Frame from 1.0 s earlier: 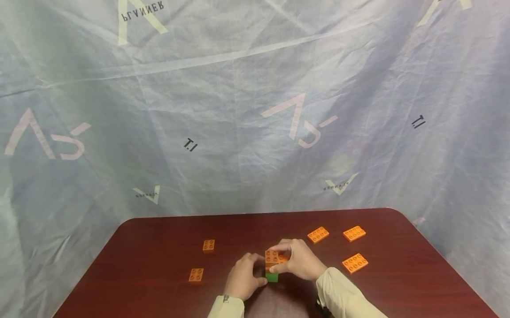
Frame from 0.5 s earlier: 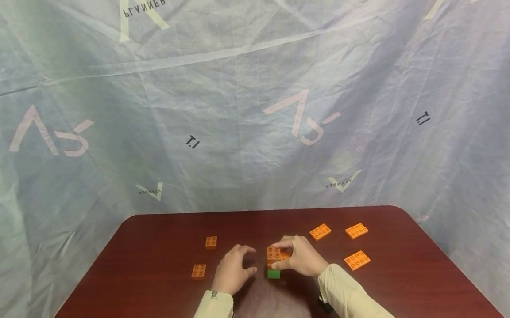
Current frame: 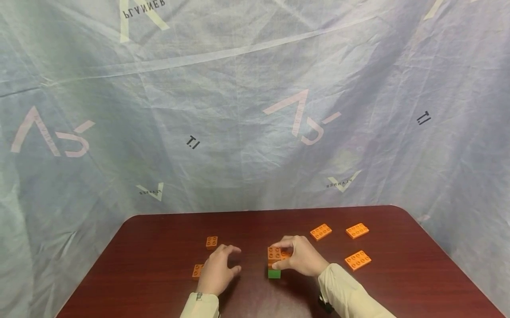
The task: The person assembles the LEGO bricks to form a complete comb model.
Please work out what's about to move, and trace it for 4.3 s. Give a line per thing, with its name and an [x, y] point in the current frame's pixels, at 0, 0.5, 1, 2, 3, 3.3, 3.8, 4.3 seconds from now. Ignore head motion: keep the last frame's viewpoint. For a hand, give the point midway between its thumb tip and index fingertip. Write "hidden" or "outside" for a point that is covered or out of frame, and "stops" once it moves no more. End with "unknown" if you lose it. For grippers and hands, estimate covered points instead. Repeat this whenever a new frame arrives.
dark orange square brick: [198, 271] [198, 271] [198, 271] [200, 271] [209, 262] [209, 262] [208, 267] [207, 270]
left hand: [242, 260] [227, 263] [214, 265] [206, 275] [214, 264] [215, 264] [213, 269] [213, 274]

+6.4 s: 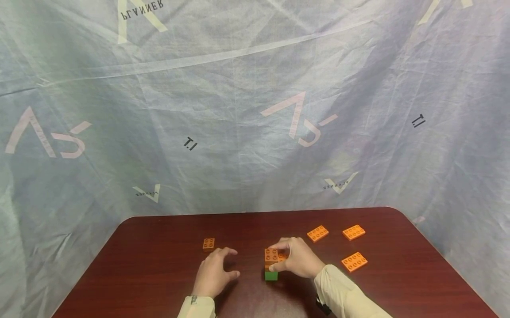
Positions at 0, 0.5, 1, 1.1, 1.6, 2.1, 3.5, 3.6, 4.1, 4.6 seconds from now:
left hand: [239, 264] [251, 267] [261, 267] [263, 266] [271, 268] stops
right hand: [268, 261] [267, 261] [267, 260] [267, 261] [268, 261] [268, 261] [271, 259] [273, 259] [290, 258] [312, 254]

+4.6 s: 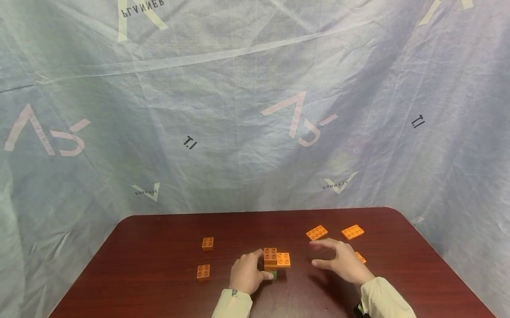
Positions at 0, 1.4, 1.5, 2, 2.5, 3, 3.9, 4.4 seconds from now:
flat orange rectangular brick: [360, 258] [360, 258] [353, 262] [348, 261] [348, 261] [339, 255] [323, 250] [314, 248]
right hand: [312, 254] [353, 257] [354, 258] [348, 262] [346, 264] [338, 257] [320, 250] [311, 248]

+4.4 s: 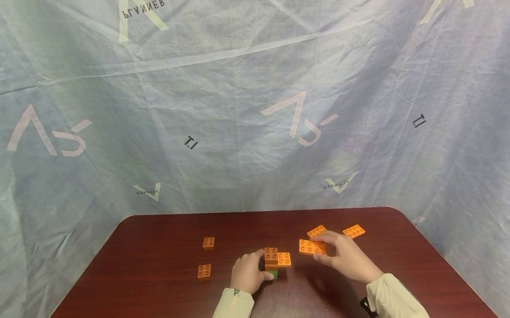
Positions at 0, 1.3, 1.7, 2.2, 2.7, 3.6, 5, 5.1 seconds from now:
flat orange rectangular brick: [313, 247] [283, 249] [279, 250] stops
right hand: [311, 248] [282, 250] [278, 251] [276, 251] [276, 251] [277, 255] [269, 256] [269, 255]

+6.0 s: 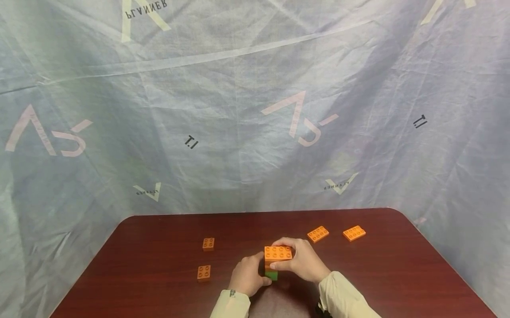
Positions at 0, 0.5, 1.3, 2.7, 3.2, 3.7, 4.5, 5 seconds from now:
dark orange square brick: [204, 272] [204, 272] [204, 272] [204, 272] [205, 273] [205, 272] [211, 265] [221, 256]
left hand: [270, 269] [266, 268] [252, 264] [217, 273] [211, 276] [210, 275] [217, 268] [227, 258]

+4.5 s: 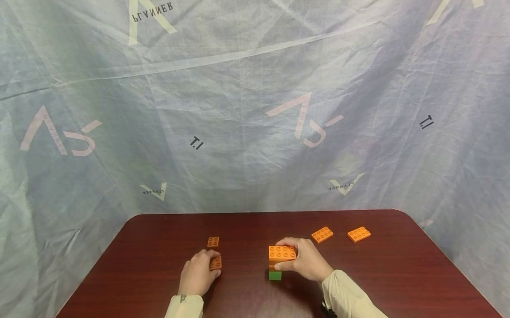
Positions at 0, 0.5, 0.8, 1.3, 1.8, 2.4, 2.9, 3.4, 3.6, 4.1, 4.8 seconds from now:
dark orange square brick: [215, 262] [225, 254] [231, 251] [240, 247] [255, 241] [269, 243] [275, 248] stops
left hand: [221, 266] [231, 256] [236, 252] [246, 250] [261, 244] [274, 245] [281, 249] stops

